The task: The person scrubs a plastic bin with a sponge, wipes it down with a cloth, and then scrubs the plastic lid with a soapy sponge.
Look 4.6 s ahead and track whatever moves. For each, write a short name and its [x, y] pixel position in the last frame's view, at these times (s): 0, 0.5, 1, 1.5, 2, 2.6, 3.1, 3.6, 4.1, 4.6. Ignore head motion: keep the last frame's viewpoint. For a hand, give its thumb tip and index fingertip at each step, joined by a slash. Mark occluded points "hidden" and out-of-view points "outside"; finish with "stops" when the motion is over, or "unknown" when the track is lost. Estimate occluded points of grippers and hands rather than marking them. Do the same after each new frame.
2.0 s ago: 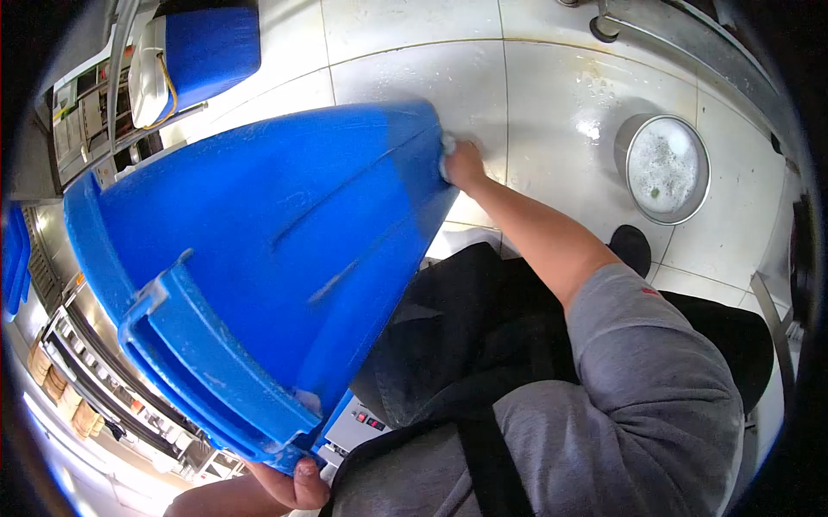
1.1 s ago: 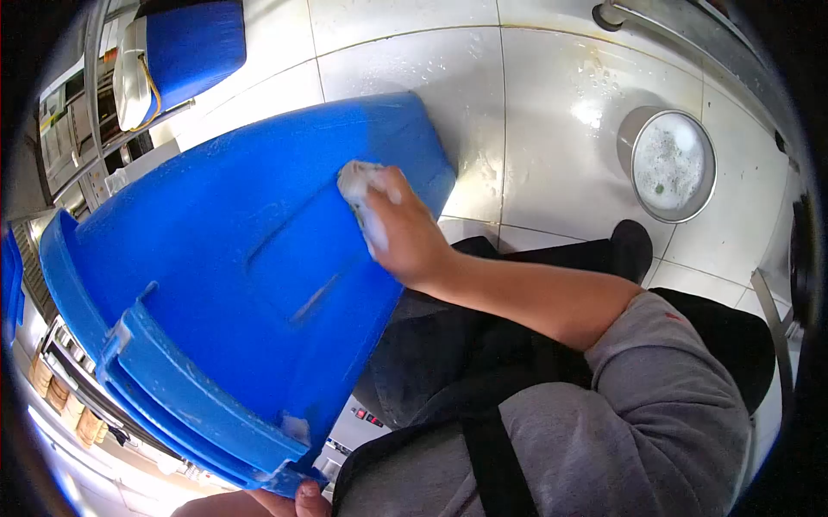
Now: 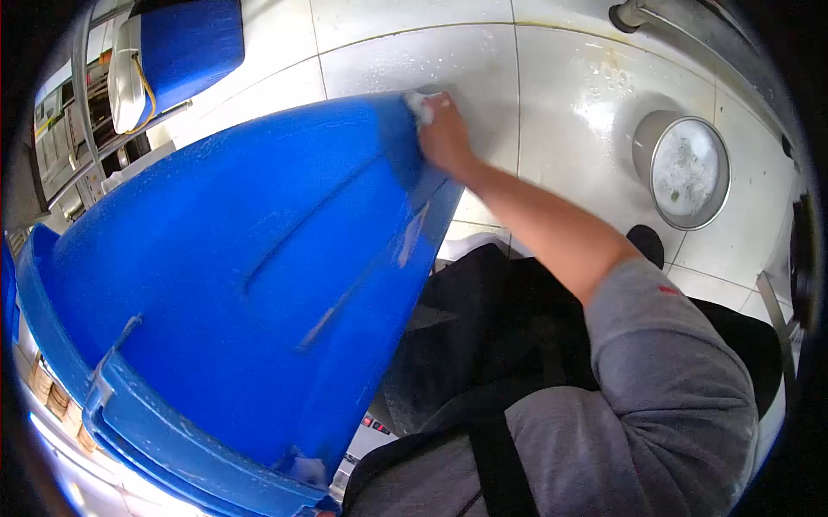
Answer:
large blue plastic bin: [233, 284] [234, 290] [235, 286] [224, 292] [233, 316] [178, 365] [227, 329] [230, 276] [223, 293] [214, 319]
soapy sponge: [419, 107] [407, 113] [396, 83] [311, 272] [106, 249] [249, 505] [344, 346] [304, 260] [319, 152] [178, 284]
left hand: [309, 459]/[241, 422] [308, 465]/[238, 427] [311, 469]/[238, 431] [331, 499]/[238, 463] [320, 505]/[249, 439] [321, 495]/[222, 446] [310, 491]/[216, 440] [297, 504]/[214, 453] [302, 511]/[221, 441] [323, 516]/[244, 433]
right hand: [421, 112]/[409, 102] [412, 127]/[393, 105] [396, 86]/[386, 80] [317, 300]/[274, 295] [142, 291]/[104, 299] outside/[226, 514] [350, 355]/[326, 352] [307, 256]/[303, 228] [287, 185]/[279, 170] [240, 340]/[224, 325]

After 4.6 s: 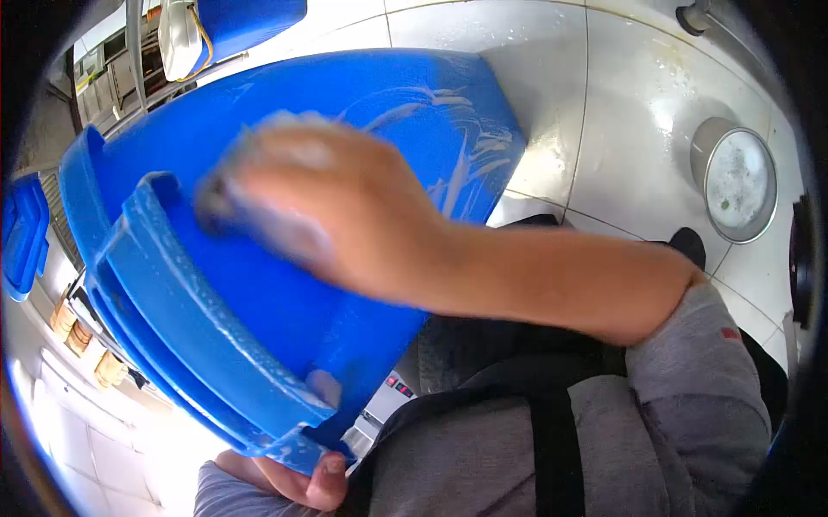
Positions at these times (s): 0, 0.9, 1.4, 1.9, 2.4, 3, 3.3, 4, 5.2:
large blue plastic bin: [265, 246] [285, 224] [284, 226] [280, 224] [287, 220] [305, 210] [311, 176] [285, 154] [322, 153]
soapy sponge: [239, 194] [472, 187] [520, 130] [496, 102] [477, 72] [526, 125] [379, 316] [241, 457] [739, 193]
left hand: [340, 466]/[275, 368] [318, 419]/[248, 351] [323, 400]/[255, 338] [325, 386]/[258, 326] [317, 398]/[250, 337] [303, 444]/[227, 380] [291, 442]/[227, 356] [285, 473]/[263, 413] [279, 446]/[270, 420]
right hand: [296, 260]/[282, 241] [493, 221]/[471, 193] [515, 132]/[512, 100] [499, 105]/[485, 78] [472, 77]/[457, 58] [529, 119]/[517, 112] [400, 368]/[358, 339] outside unknown

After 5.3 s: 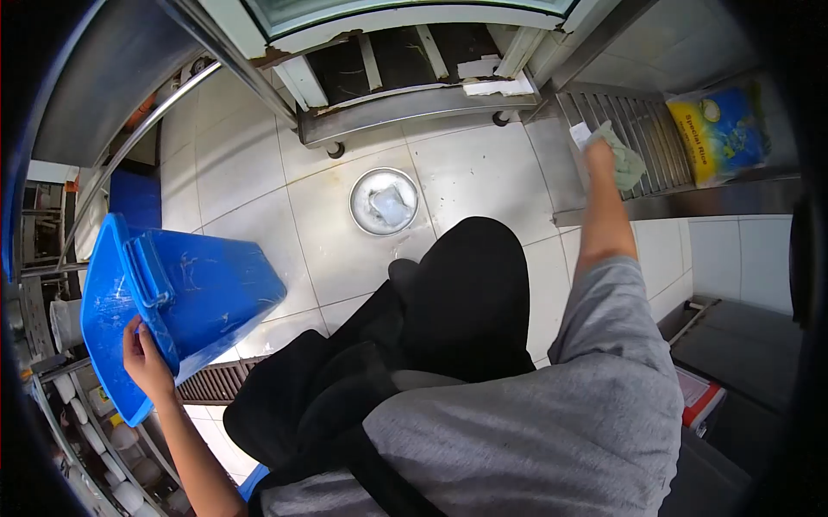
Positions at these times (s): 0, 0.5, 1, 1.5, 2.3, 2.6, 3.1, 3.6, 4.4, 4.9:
large blue plastic bin: [175, 301] [169, 299] [155, 306] [155, 306] [158, 298] stops
light green cloth: [621, 158] [659, 142] [210, 516] [178, 490] [138, 451] [142, 430] [150, 400] [177, 449] [191, 387] [175, 395]
left hand: [138, 322]/[140, 312] [135, 329]/[116, 310] [264, 287]/[281, 230] [204, 405]/[175, 387] [142, 409]/[125, 412] [152, 394]/[148, 390] [160, 384]/[156, 371] [176, 374]/[169, 375] [190, 357]/[185, 348] [175, 365]/[170, 355]
right hand: [586, 143]/[590, 145] [681, 130]/[683, 131] [250, 235]/[231, 203] [227, 446]/[211, 432] [134, 371]/[114, 366] [138, 371]/[113, 362] [137, 372]/[114, 361] [139, 372]/[120, 360] [161, 396]/[147, 380] [171, 391]/[154, 378]

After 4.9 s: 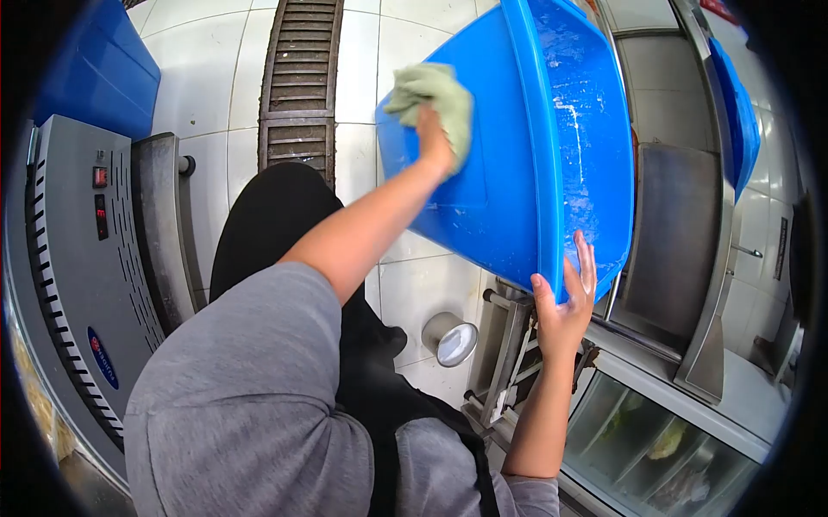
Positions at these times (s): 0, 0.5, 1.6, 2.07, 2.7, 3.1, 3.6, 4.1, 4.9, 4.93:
light green cloth: [433, 103] [396, 85] [375, 186] [462, 264] [461, 232] [388, 193] [485, 179] [383, 129] [525, 85] [518, 83]
left hand: [441, 100]/[450, 92] [414, 75]/[426, 71] [401, 182]/[408, 182] [509, 277]/[509, 267] [505, 238]/[518, 233] [413, 174]/[434, 179] [535, 256]/[521, 215] [414, 129]/[423, 130] [539, 148]/[534, 114] [534, 135]/[529, 106]
right hand: [533, 273]/[554, 249] [533, 283]/[547, 262] [535, 286]/[546, 264] [536, 286]/[551, 263] [551, 282]/[558, 258] [554, 277]/[560, 257] [559, 276]/[564, 256] [560, 266]/[561, 250] [564, 260]/[566, 242] [565, 259]/[566, 242]

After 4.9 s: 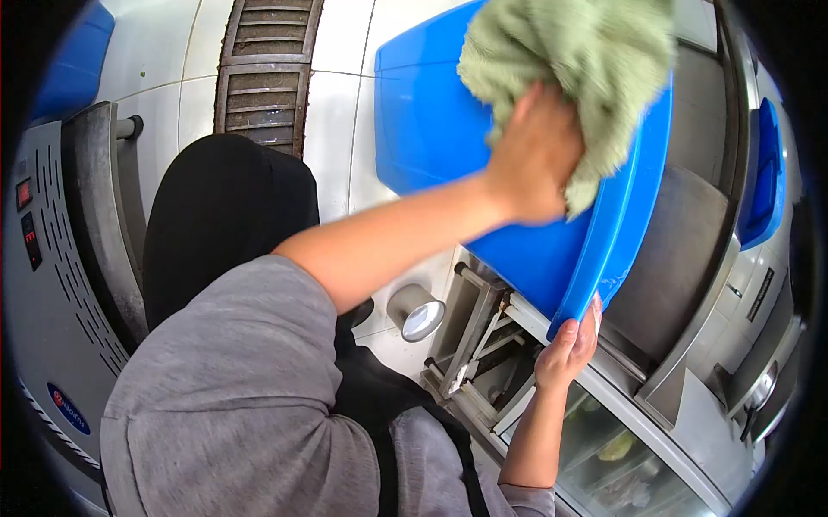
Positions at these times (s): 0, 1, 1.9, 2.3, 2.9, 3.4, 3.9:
large blue plastic bin: [524, 149] [548, 158] [588, 193] [597, 193] [563, 163] [551, 155] [545, 156]
light green cloth: [572, 75] [461, 250] [561, 59] [562, 66] [490, 230] [463, 163] [450, 25]
left hand: [575, 150]/[577, 110] [501, 276]/[519, 259] [613, 28]/[621, 34] [620, 50]/[619, 59] [531, 293]/[542, 267] [507, 182]/[501, 155] [485, 23]/[484, 24]
right hand: [573, 317]/[575, 282] [583, 303]/[584, 271] [581, 302]/[581, 280] [585, 293]/[583, 276] [595, 299]/[588, 265] stops

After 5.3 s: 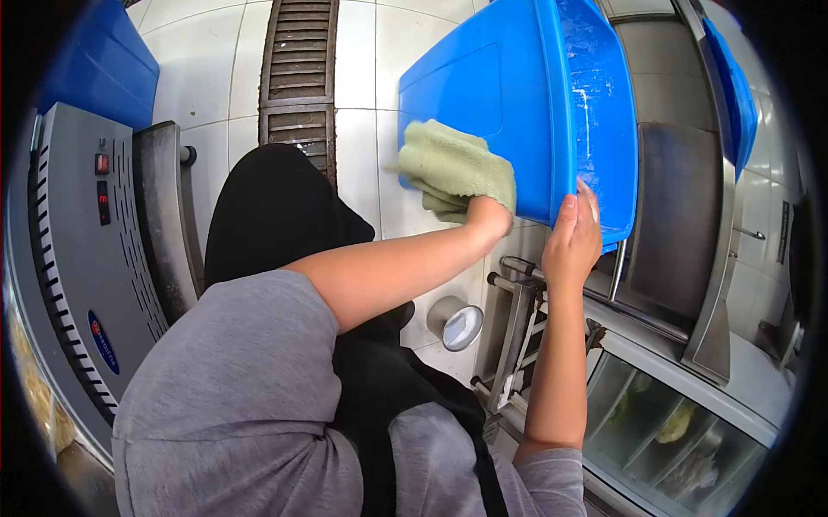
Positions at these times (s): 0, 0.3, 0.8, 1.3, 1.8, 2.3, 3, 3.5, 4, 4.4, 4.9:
large blue plastic bin: [524, 114] [520, 106] [524, 105] [510, 93] [537, 105] [578, 135] [602, 166] [597, 193] [585, 183] [585, 183] [597, 165]
light green cloth: [453, 168] [410, 163] [411, 146] [450, 61] [422, 167] [528, 143] [570, 260] [578, 277] [590, 334] [498, 336] [626, 271]
left hand: [505, 180]/[503, 170] [435, 153]/[420, 141] [431, 127]/[426, 122] [484, 83]/[480, 65] [451, 162]/[445, 154] [561, 172]/[564, 164] [613, 271]/[624, 246] [594, 274]/[625, 257] [571, 339]/[588, 345] [589, 328]/[618, 320] [585, 291]/[600, 274]
right hand: [572, 192]/[569, 185] [572, 193]/[566, 188] [573, 190]/[565, 190] [572, 188]/[568, 186] [570, 186]/[566, 193] [463, 303]/[487, 278] [499, 337]/[505, 324] [485, 315]/[483, 304] [498, 329]/[486, 312] [514, 334]/[518, 323] [641, 277]/[641, 265]

